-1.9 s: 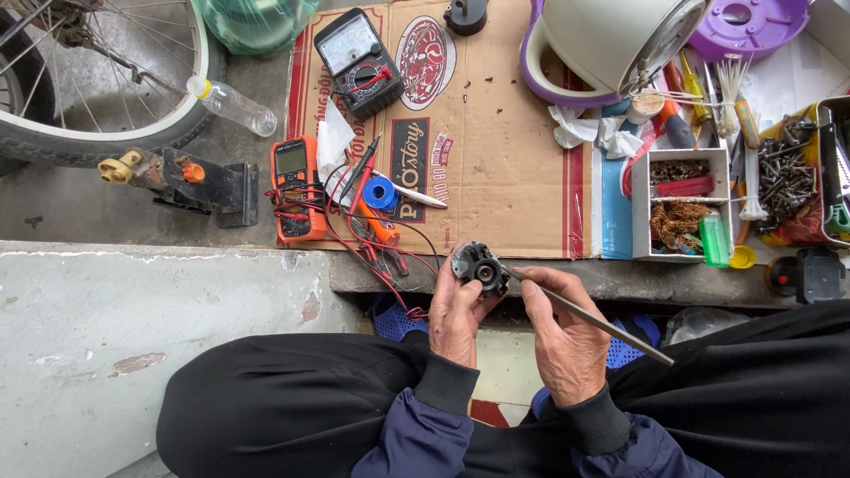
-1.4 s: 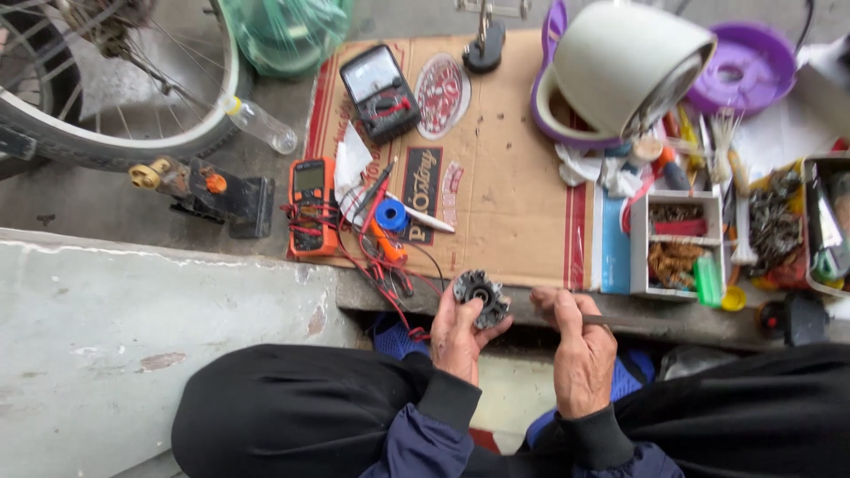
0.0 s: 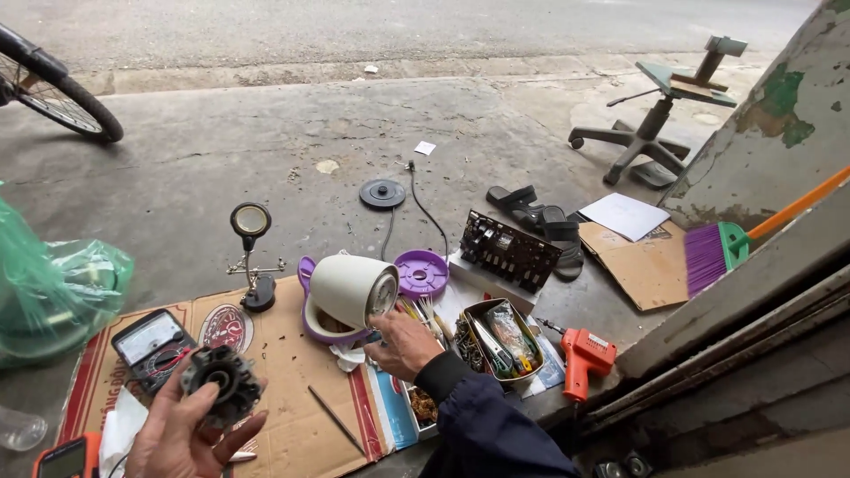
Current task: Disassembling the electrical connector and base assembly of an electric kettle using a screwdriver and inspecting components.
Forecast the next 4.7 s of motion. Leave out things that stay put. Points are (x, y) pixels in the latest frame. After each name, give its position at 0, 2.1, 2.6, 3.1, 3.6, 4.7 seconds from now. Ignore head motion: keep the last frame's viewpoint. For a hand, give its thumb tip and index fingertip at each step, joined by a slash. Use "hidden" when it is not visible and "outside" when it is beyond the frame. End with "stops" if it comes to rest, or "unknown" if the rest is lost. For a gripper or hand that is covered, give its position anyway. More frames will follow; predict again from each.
black kettle connector with metal plate: (220, 384) (292, 470) (266, 434) (252, 443) (256, 445) (262, 444)
left hand: (204, 395)/(199, 355) outside/(289, 457) (247, 448)/(261, 432) (247, 459)/(251, 440) (251, 472)/(248, 448) (255, 468)/(256, 448)
right hand: (372, 349)/(369, 322) (373, 372)/(366, 345) (346, 394)/(341, 364) (262, 477)/(268, 424) outside/(272, 434) outside/(274, 438)

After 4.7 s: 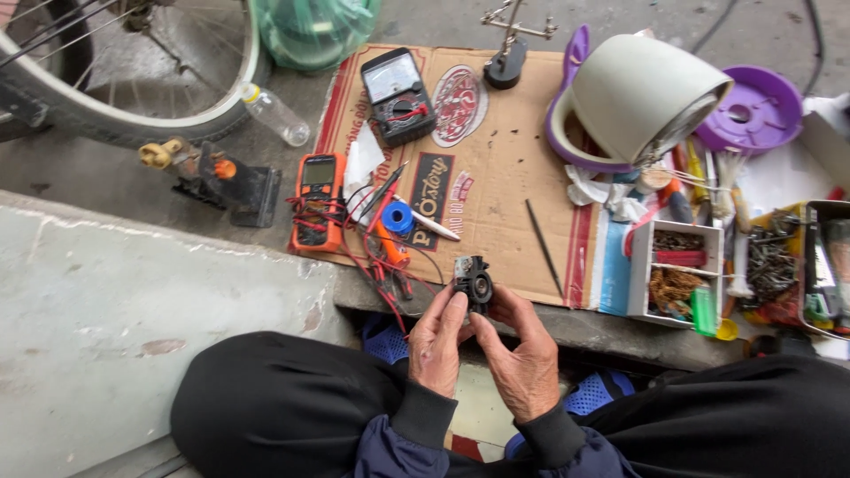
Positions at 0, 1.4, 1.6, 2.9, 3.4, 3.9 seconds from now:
black kettle connector with metal plate: (474, 284) (507, 252) stops
thin metal file: (545, 250) (600, 260) (588, 260) (574, 229) (570, 222) (569, 222)
left hand: (462, 303)/(464, 280) (510, 265)/(490, 240) (515, 263)/(498, 236) stops
right hand: (473, 326)/(489, 287) (579, 269)/(587, 260) (558, 269)/(568, 263) (543, 250)/(546, 242) (539, 244)/(541, 239) (537, 244)/(541, 238)

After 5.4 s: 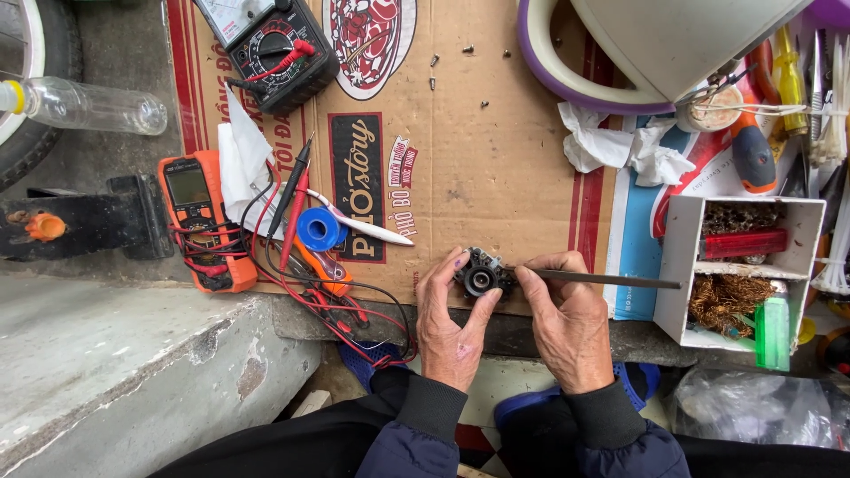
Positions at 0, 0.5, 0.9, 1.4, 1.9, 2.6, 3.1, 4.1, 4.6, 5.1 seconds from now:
black kettle connector with metal plate: (483, 275) (480, 274) (483, 272) (470, 276) (474, 267) (473, 263) (483, 276) (439, 429) (434, 447) (443, 431)
thin metal file: (595, 278) (582, 271) (589, 264) (590, 282) (575, 270) (582, 273) (612, 309) (625, 450) outside outside
left hand: (496, 298)/(463, 258) (496, 298)/(462, 257) (496, 288)/(466, 245) (498, 292)/(450, 238) (493, 285)/(460, 242) (493, 280)/(461, 244) (500, 292)/(466, 246) (452, 472)/(426, 397) (453, 474)/(434, 424) (460, 457)/(435, 403)
right hand: (523, 278)/(528, 276) (518, 277)/(521, 276) (519, 270)/(525, 270) (527, 274)/(531, 275) (516, 267)/(519, 266) (522, 263)/(526, 261) (555, 294)/(559, 297) outside/(615, 424) outside outside

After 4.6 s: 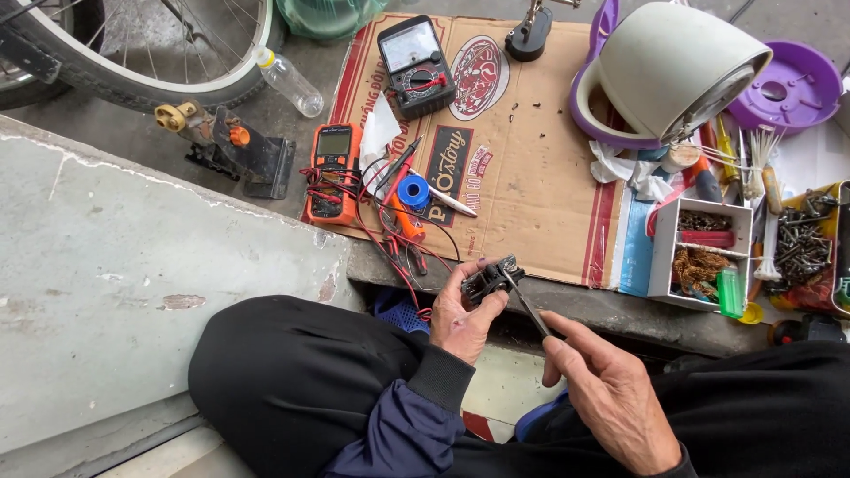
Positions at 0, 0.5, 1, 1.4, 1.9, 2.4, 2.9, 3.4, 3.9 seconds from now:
black kettle connector with metal plate: (490, 281) (492, 286) (499, 284) (517, 282) (543, 288) (547, 291) (542, 286) stops
thin metal file: (531, 313) (538, 316) (544, 318) (588, 291) stops
left hand: (500, 301)/(493, 266) (504, 300)/(488, 272) (510, 300)/(488, 271) (516, 305)/(506, 277) (533, 316)/(533, 291) (538, 327)/(521, 259) (545, 322)/(515, 256) stops
right hand: (554, 347)/(540, 314) (552, 343)/(536, 309) (553, 341)/(542, 307) (574, 308)/(560, 302) (573, 307)/(565, 298) stops

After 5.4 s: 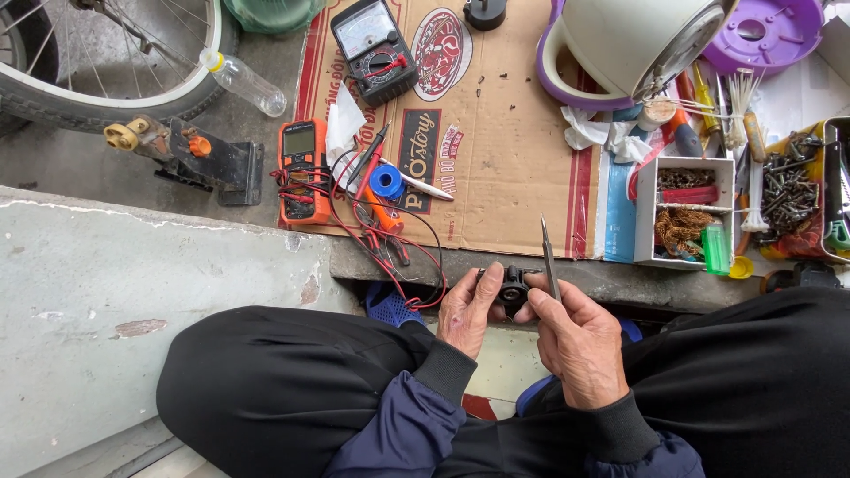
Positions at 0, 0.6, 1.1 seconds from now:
black kettle connector with metal plate: (510, 289) (507, 287) (485, 279)
left hand: (495, 274)/(502, 290) (494, 271)/(488, 297) (450, 250)/(476, 261)
right hand: (542, 296)/(531, 276) (540, 296)/(525, 276) (575, 292)/(546, 272)

